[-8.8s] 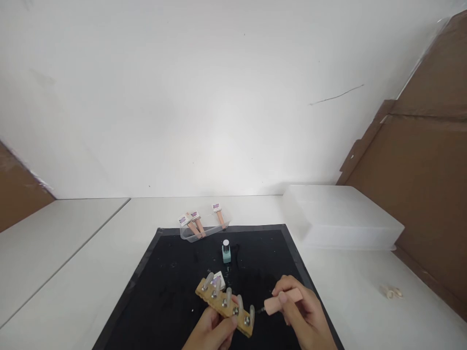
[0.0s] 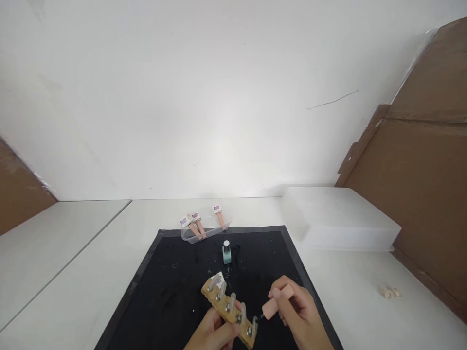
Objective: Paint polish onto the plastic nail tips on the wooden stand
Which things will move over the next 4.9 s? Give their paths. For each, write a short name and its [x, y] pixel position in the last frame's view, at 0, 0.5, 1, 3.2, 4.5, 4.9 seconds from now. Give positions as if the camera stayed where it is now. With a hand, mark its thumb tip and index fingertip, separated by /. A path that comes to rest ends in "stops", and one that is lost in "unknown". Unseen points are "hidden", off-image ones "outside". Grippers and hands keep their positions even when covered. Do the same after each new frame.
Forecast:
wooden nail tip stand: [229, 313] [230, 313] [230, 314] [235, 321] stops
pink-handled nail polish brush: [276, 303] [273, 306] [276, 299] [274, 312] [267, 321] [267, 321]
left hand: [240, 323]/[239, 309] [242, 323]/[240, 310] [243, 326]/[242, 312] [233, 302]/outside [236, 305]/[243, 339] [235, 306]/[243, 334]
right hand: [273, 285]/[274, 310] [269, 288]/[274, 319] [272, 282]/[274, 307] [278, 307]/[267, 311] [272, 329]/[265, 331] [274, 327]/[271, 334]

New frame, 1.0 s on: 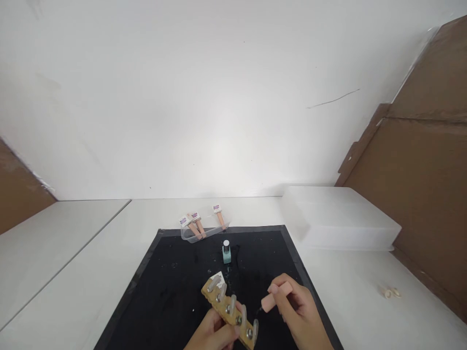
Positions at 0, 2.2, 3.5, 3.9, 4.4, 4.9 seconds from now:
wooden nail tip stand: [229, 313] [234, 320] [235, 319] [235, 320] stops
pink-handled nail polish brush: [275, 298] [273, 312] [266, 321] stops
left hand: [242, 325]/[241, 311] [232, 301]/outside [236, 304]/[242, 339] [234, 306]/[242, 334] [240, 307]/[244, 333] [240, 312]/[244, 336]
right hand: [271, 281]/[273, 307] [278, 307]/[266, 310] [272, 329]/[264, 331] [274, 327]/[270, 333] [276, 330]/[271, 335] [277, 333]/[273, 335]

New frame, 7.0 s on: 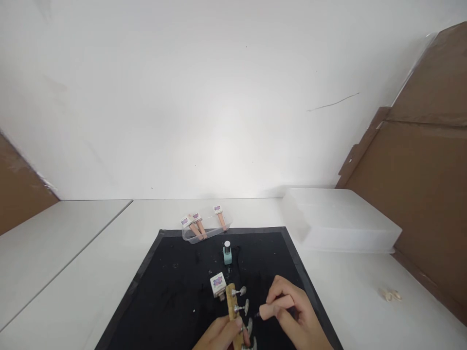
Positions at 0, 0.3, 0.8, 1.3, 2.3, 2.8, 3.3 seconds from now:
pink-handled nail polish brush: [274, 308] [272, 319] [268, 309] [278, 314] [271, 310] [268, 327] [268, 315]
right hand: [274, 306]/[273, 314] [271, 317]/[268, 323] [270, 308]/[265, 313] [274, 307]/[273, 314] [271, 311]/[270, 315] [266, 320]/[266, 334] [264, 305]/[268, 320]

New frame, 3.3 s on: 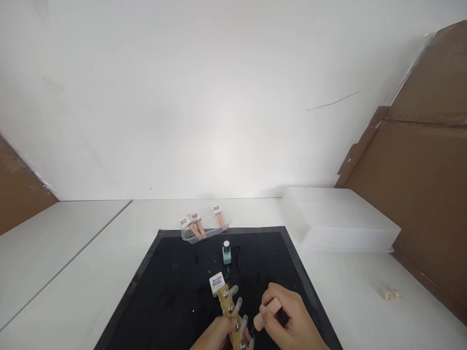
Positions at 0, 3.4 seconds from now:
left hand: [236, 312]/[245, 336] [253, 334]/outside
right hand: [262, 306]/[267, 320] [268, 304]/[262, 309]

